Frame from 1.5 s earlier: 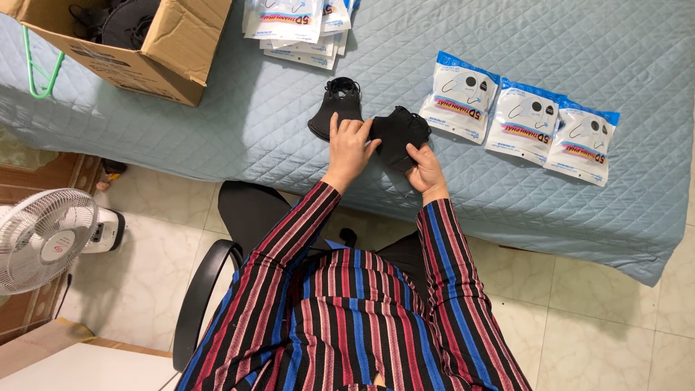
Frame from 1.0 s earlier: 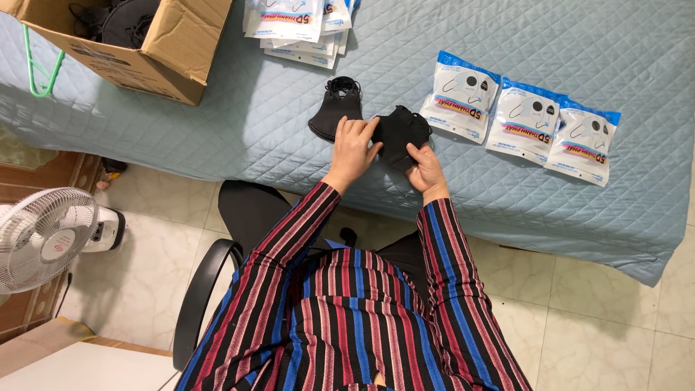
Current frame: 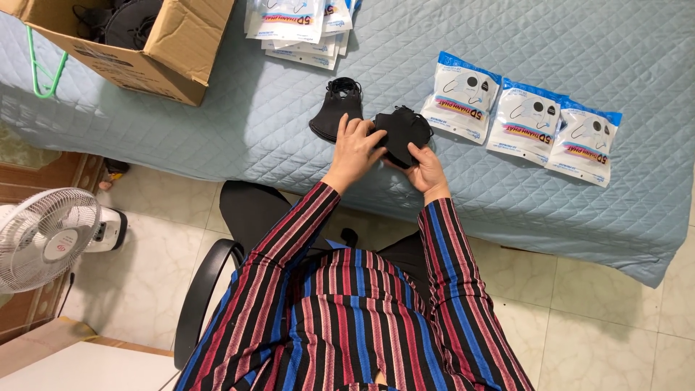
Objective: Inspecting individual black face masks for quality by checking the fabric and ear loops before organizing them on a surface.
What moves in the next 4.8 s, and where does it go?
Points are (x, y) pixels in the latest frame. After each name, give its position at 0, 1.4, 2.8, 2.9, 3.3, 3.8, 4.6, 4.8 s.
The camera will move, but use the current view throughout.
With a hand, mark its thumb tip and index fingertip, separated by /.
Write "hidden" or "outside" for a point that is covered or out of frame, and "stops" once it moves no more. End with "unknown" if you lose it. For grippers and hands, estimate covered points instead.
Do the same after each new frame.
bunch of black face masks: (403, 137) (398, 136) (393, 136) (390, 131) (360, 132) (389, 130) (396, 140) (398, 141)
black face mask: (395, 135) (344, 115) stops
left hand: (385, 148)/(383, 133) (336, 130)/(340, 126) (343, 148)/(324, 101) (342, 148)/(323, 101) (341, 150)/(323, 101) (334, 152)/(323, 105) (372, 141)/(368, 124) (365, 132)/(364, 128)
right hand: (408, 142)/(401, 131) (410, 147)/(409, 129) (407, 145)/(406, 131) (403, 139)/(403, 125) (372, 138)/(371, 126) (400, 136)/(402, 125) (402, 147)/(406, 133) (404, 145)/(409, 131)

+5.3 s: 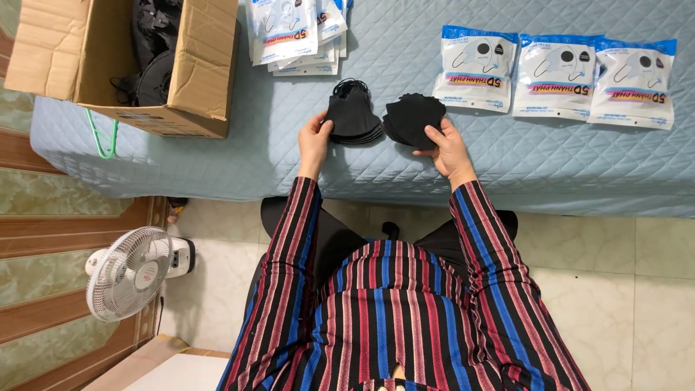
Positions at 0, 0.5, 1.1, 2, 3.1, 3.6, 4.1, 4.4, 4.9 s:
black face mask: hidden hidden hidden hidden (408, 130) (399, 128) (346, 103) (350, 115) (352, 120)
left hand: (330, 120)/(329, 109) (331, 126)/(330, 108) (347, 138)/(319, 104) (352, 149)/(319, 108) (386, 135)/(386, 127) (373, 131)/(372, 124) (325, 116)/(322, 105) (327, 126)/(326, 114) (329, 130)/(328, 117)
right hand: (425, 126)/(428, 117) (422, 128)/(424, 121) (422, 130)/(424, 120) (423, 131)/(425, 120) (415, 136)/(419, 121) (418, 133)/(419, 122) (421, 130)/(422, 122) stops

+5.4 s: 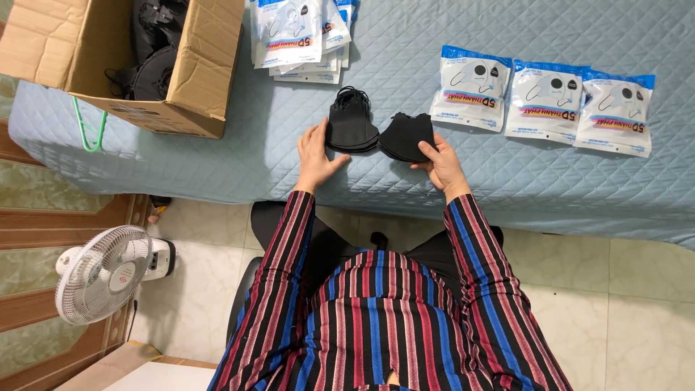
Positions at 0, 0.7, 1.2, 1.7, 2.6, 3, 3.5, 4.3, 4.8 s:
black face mask: hidden hidden hidden (402, 140) (404, 138) (365, 108) (351, 124) stops
left hand: (350, 158)/(326, 116) (349, 155)/(325, 117) (349, 155)/(322, 115) (377, 144)/(365, 119) (373, 142)/(371, 139) (336, 122)/(333, 109) (325, 133)/(325, 120) (329, 134)/(319, 121) (345, 155)/(323, 120)

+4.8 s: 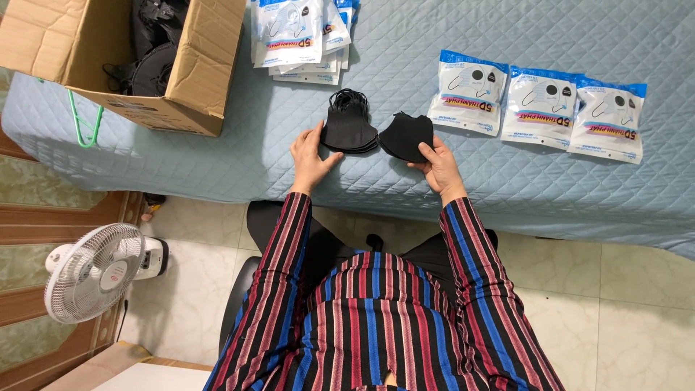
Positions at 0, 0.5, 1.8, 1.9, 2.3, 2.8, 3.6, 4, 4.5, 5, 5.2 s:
black face mask: hidden hidden (402, 139) (403, 139) (401, 140) (392, 142) (346, 126) stops
left hand: (343, 155)/(322, 120) (342, 154)/(321, 120) (389, 150)/(378, 129) (388, 150)/(379, 129) (384, 150)/(378, 142) (367, 140)/(365, 138) (323, 131)/(321, 122) (326, 127)/(324, 115) (346, 137)/(318, 110) (354, 137)/(328, 107) (374, 142)/(363, 118)

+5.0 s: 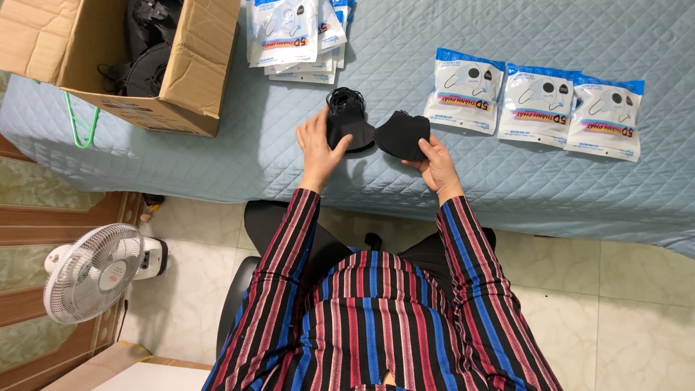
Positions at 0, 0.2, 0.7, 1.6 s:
left hand: (352, 136)/(326, 106) (372, 141)/(361, 117) (384, 150)/(376, 126) (373, 142)/(374, 132)

